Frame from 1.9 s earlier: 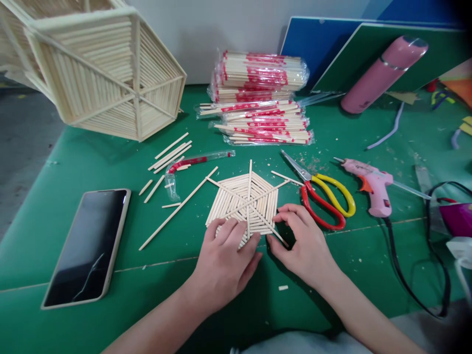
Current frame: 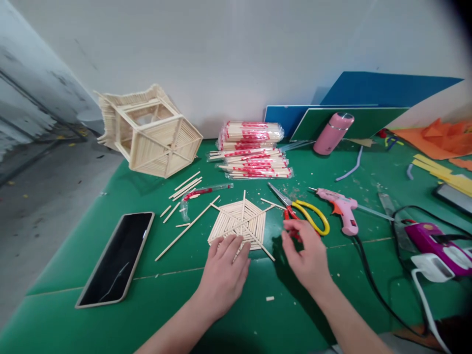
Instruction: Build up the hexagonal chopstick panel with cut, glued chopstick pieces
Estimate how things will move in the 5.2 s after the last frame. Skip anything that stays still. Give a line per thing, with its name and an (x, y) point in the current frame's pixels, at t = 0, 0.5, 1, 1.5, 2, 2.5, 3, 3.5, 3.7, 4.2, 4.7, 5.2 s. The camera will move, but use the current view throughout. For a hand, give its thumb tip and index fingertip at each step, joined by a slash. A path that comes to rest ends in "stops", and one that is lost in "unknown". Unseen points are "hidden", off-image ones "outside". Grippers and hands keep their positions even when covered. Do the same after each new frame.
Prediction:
red and yellow scissors: (299, 208) (295, 213) (304, 207) (309, 209) stops
short chopstick piece: (273, 204) (273, 204) (273, 204) (275, 197) (269, 202) (268, 258) (248, 258) (249, 252) stops
left hand: (248, 259)/(253, 244) (273, 254)/(270, 230) (270, 252)/(268, 229) (212, 259)/(218, 249) (200, 247)/(201, 228) (248, 271)/(251, 275) (232, 262)/(235, 263) (235, 259)/(239, 262) stops
right hand: (288, 235)/(285, 224) (305, 224)/(304, 212) (308, 215)/(307, 204) (285, 204)/(282, 205) (276, 219)/(276, 211) (257, 263)/(257, 256) (270, 257)/(264, 255) (273, 253)/(267, 246) (277, 255)/(272, 249) (270, 259)/(269, 258) (268, 257)/(267, 253) (268, 255)/(266, 253)

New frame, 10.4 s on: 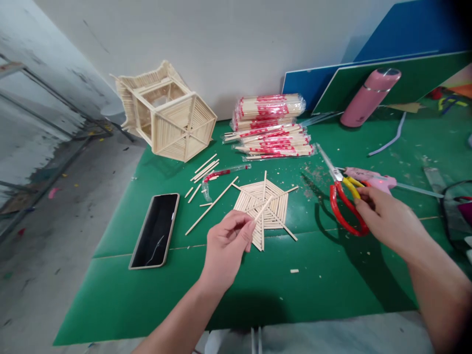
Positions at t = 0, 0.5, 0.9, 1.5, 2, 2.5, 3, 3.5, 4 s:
red and yellow scissors: (344, 192) (316, 230) (299, 239) (298, 239) (298, 241) (302, 241) (304, 247) (305, 247) (307, 250)
short chopstick piece: (260, 212) (255, 191) (258, 191) (264, 200) (265, 201) (268, 204) (275, 210) (278, 219) (282, 215)
left hand: (255, 224)/(257, 229) (252, 201)/(251, 203) (255, 202)/(254, 203) (260, 207)/(257, 208) (260, 209)/(256, 209) (262, 215)/(259, 214) (266, 218)/(265, 219) (267, 227)/(267, 228) (272, 226)/(271, 225)
right hand: (355, 200)/(350, 195) (313, 250)/(307, 225) (302, 267)/(300, 229) (298, 267)/(296, 237) (298, 271)/(295, 236) (296, 266)/(300, 246) (302, 266)/(299, 249) (302, 277)/(299, 251) (301, 270)/(307, 259)

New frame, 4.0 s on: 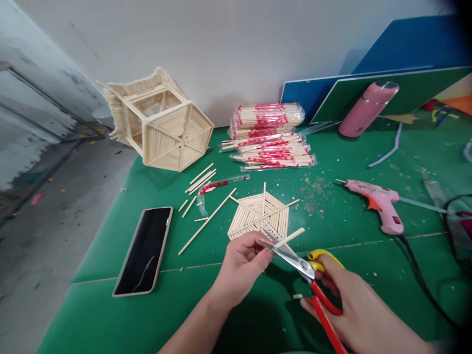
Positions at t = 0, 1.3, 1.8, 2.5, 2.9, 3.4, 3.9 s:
short chopstick piece: (286, 240) (290, 247) (286, 245) (287, 245) (284, 253) (285, 247) (288, 251)
left hand: (275, 252)/(274, 250) (276, 257)/(275, 261) (277, 258)/(277, 258) (276, 259)/(276, 259) (274, 267)/(272, 273) (276, 265)/(276, 263) (277, 267)/(277, 271)

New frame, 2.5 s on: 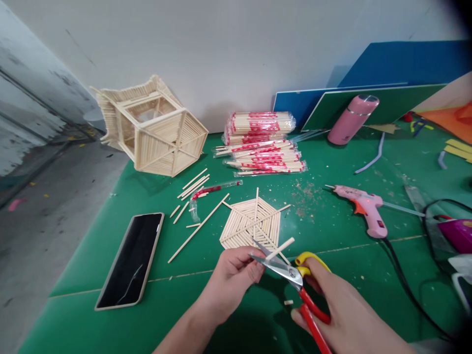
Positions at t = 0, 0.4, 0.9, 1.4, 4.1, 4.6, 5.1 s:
red and yellow scissors: (301, 284) (302, 291) (301, 285) (302, 289) (334, 234) stops
short chopstick piece: (277, 251) (275, 259) (275, 253) (278, 257) (244, 248) (240, 244) (255, 245)
left hand: (267, 265)/(267, 265) (264, 273)/(263, 279) (266, 271)/(267, 269) (267, 272)/(267, 277) (254, 244)/(257, 252) (237, 247)/(244, 255) (247, 250)/(254, 255)

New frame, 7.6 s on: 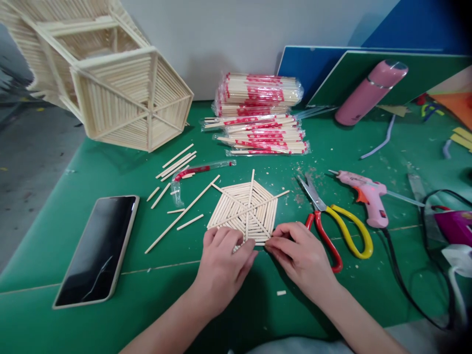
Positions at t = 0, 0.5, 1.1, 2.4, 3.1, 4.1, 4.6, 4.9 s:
short chopstick piece: (259, 244) (261, 247) (258, 243) (257, 241) (258, 241) (252, 266) (244, 249) (248, 248)
left hand: (253, 250)/(255, 246) (250, 247)/(253, 252) (248, 245)/(250, 251) (246, 247)/(253, 247) (247, 245)/(253, 245) (252, 260)/(260, 265) (245, 255)/(250, 259) (249, 249)/(253, 263)
right hand: (273, 245)/(265, 245) (278, 250)/(275, 244) (273, 245)/(268, 245) (272, 242)/(267, 240) (274, 243)/(269, 242) (339, 236)/(336, 225) (349, 231)/(347, 222) unknown

